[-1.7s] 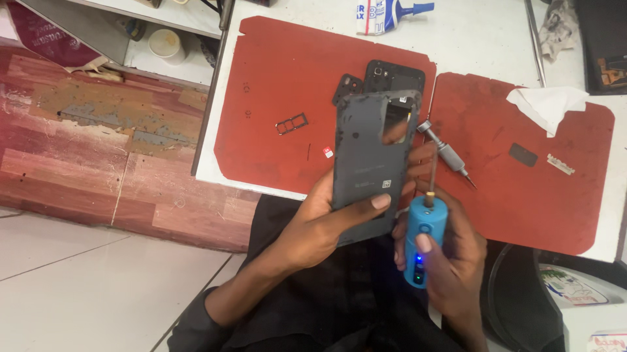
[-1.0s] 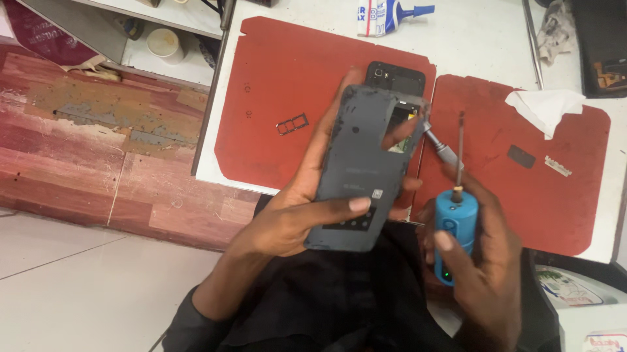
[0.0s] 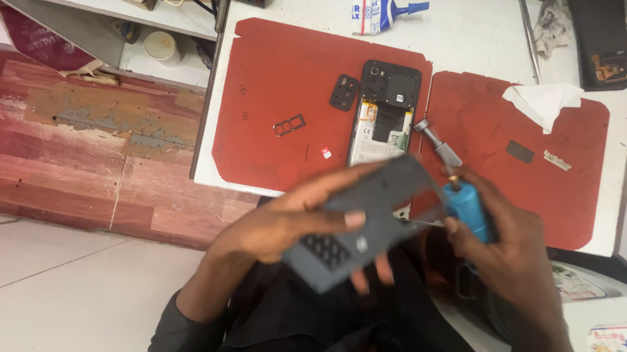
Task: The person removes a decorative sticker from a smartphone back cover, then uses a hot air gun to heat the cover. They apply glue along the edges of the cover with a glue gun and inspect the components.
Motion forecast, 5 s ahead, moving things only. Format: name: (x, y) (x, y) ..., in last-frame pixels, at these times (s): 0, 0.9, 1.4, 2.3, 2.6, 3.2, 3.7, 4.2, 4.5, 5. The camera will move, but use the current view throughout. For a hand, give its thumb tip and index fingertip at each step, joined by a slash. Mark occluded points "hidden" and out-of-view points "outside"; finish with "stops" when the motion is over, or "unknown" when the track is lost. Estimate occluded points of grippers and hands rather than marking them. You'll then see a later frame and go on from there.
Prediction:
grey phone back cover: (361, 223) (236, 137) (264, 92) (267, 98) (270, 94) (282, 83) (308, 88) (308, 88) (304, 90) (323, 100)
blue rotary glue remover tool: (468, 215) (363, 237) (372, 250) (386, 250) (388, 252) (394, 252) (395, 247) (390, 251) (389, 247) (393, 241)
left hand: (362, 215)/(392, 155) (323, 140)/(348, 89) (321, 130)/(374, 121) (310, 130)/(370, 142) (310, 129)/(370, 143) (323, 126)/(375, 143) (338, 132)/(385, 147) (325, 120)/(391, 155) (325, 125)/(383, 153) (346, 138)/(392, 158)
right hand: (445, 220)/(455, 173) (343, 232)/(354, 173) (359, 251)/(357, 191) (369, 251)/(371, 191) (372, 253)/(375, 193) (374, 250)/(381, 193) (375, 248)/(385, 189) (371, 246)/(377, 193) (370, 243)/(380, 190) (374, 238)/(388, 186)

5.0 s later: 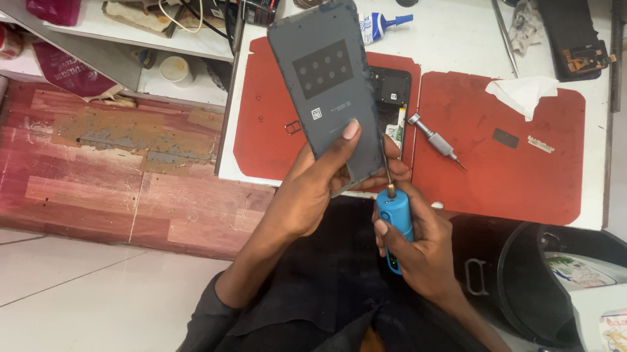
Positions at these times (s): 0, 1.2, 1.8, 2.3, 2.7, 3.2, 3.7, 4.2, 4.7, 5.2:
grey phone back cover: (328, 98) (303, 93) (321, 99) (364, 138) (349, 164) (348, 164) (358, 171) (357, 171) (354, 169) (359, 171)
blue rotary glue remover tool: (396, 225) (393, 230) (396, 228) (424, 220) (406, 225) (401, 230) (405, 221) (404, 226) stops
left hand: (348, 124)/(388, 144) (330, 118)/(374, 132) (346, 129)/(382, 149) (378, 178)/(384, 175) (364, 188)/(378, 123) (362, 160)/(384, 124) (371, 171)/(392, 138) stops
right hand: (379, 223)/(388, 176) (373, 231)/(388, 181) (377, 228)/(393, 179) (408, 211)/(430, 163) (389, 229)/(405, 177) (382, 229)/(391, 182) (385, 219)/(397, 174) (386, 225)/(400, 178) stops

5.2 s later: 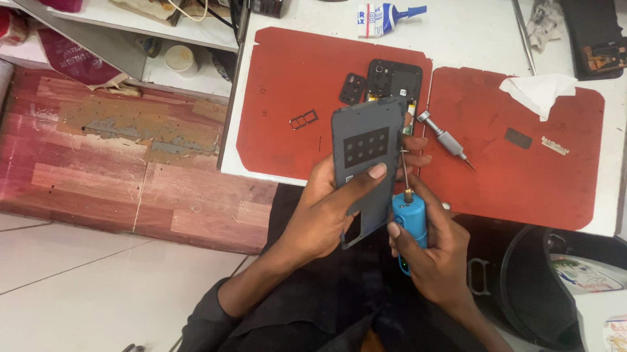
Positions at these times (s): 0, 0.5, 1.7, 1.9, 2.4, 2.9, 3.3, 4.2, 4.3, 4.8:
grey phone back cover: (366, 168) (376, 179) (364, 177) (368, 178) (349, 204) (344, 200) (344, 199) (344, 194) stops
blue rotary glue remover tool: (411, 225) (419, 219) (416, 222) (418, 218) (445, 207) (430, 207) stops
left hand: (380, 164)/(404, 136) (389, 180)/(412, 152) (379, 179)/(403, 142) (382, 183)/(397, 140) (356, 161)/(399, 131) (321, 138)/(398, 136) (306, 132)/(398, 136) (340, 137)/(393, 131) stops
right hand: (391, 224)/(409, 176) (400, 212)/(417, 167) (395, 218)/(417, 171) (400, 212)/(422, 164) (423, 213)/(434, 150) (412, 217)/(421, 156) stops

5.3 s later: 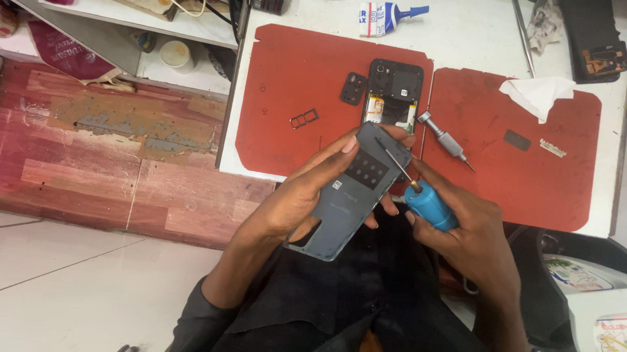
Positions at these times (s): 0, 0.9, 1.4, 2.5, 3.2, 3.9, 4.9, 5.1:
grey phone back cover: (349, 192) (342, 185) (340, 184) (337, 150) (249, 103) (272, 102) (271, 96) (271, 96)
blue rotary glue remover tool: (431, 206) (440, 209) (437, 212) (393, 235) (528, 178) (516, 132) (538, 143) (538, 143)
black glue tube: (268, 6) (268, 6) (268, 6) (268, 6) (268, 6) (268, 6) outside outside
left hand: (347, 138)/(397, 132) (338, 131)/(389, 122) (335, 130)/(385, 119) (296, 95)/(369, 77) (257, 68)/(213, 22) (279, 79)/(260, 39) outside outside
right hand: (412, 217)/(419, 159) (417, 219)/(429, 160) (417, 224)/(425, 167) (377, 247)/(376, 190) (514, 167)/(559, 120) (489, 136)/(533, 97) (425, 121)/(442, 96) (420, 130)/(429, 110)

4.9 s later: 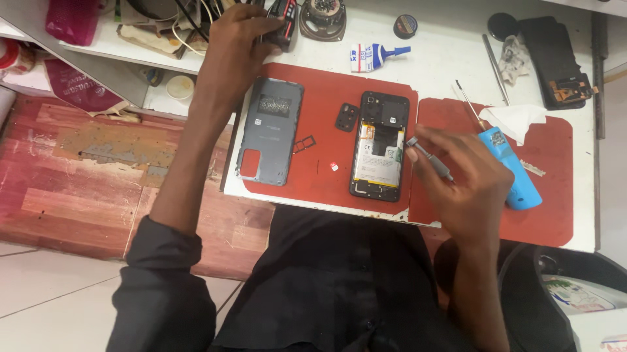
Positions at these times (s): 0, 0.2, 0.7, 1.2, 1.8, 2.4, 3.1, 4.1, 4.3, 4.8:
grey phone back cover: (269, 131) (269, 131) (269, 131) (269, 131) (269, 131) (269, 131) (269, 131) (269, 131) (269, 131) (282, 128)
black glue tube: (282, 22) (279, 26) (359, 117) (400, 144) (407, 174) (380, 180) (437, 193) (479, 154) (473, 154) (463, 153)
black glue tube cap: hidden hidden (399, 55) (461, 104) (471, 154) (445, 185) hidden hidden hidden (325, 112)
silver precision screwdriver: (436, 163) (436, 164) (457, 142) stops
left hand: (275, 46)/(279, 18) (269, 43)/(273, 24) (344, 169)/(335, 161) (356, 175)/(365, 162) (360, 191)/(371, 170) (354, 175)/(344, 177) (412, 208)/(401, 187) (322, 122)/(320, 117) (328, 120)/(330, 115) (308, 139)/(259, 82)
right hand: (411, 153)/(423, 130) (406, 161)/(412, 143) (361, 186)/(385, 158) (380, 179)/(376, 172) (393, 180)/(405, 176) (363, 188)/(376, 153) (429, 205)/(441, 165) (492, 159)/(490, 156) (486, 161)/(484, 153) (468, 155)/(467, 143)

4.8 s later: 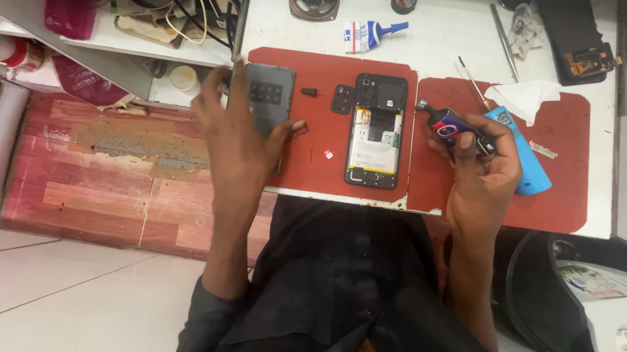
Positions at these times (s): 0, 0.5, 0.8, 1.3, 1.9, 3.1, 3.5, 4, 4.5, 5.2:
grey phone back cover: (266, 112) (237, 123) (232, 127) (178, 168) (283, 163) (352, 193) (353, 193) (351, 192) stops
black glue tube: (458, 132) (460, 134) (463, 134) (475, 138) (469, 140) (389, 177) (384, 181) (392, 177) (391, 181) (399, 174)
left hand: (298, 124)/(244, 67) (262, 137)/(196, 78) (249, 167)/(200, 126) (188, 134)/(140, 117) (323, 138)/(313, 111) (286, 148)/(380, 132) (291, 154)/(382, 130) (290, 155)/(382, 121) (287, 158)/(382, 112) (289, 161)/(380, 114)
right hand: (466, 133)/(466, 121) (473, 133)/(462, 128) (478, 137)/(468, 130) (494, 141)/(481, 138) (485, 143)/(473, 128) (379, 166)/(386, 144) (373, 170)/(383, 150) (390, 167)/(391, 147) (388, 161)/(395, 144) (396, 161)/(402, 140)

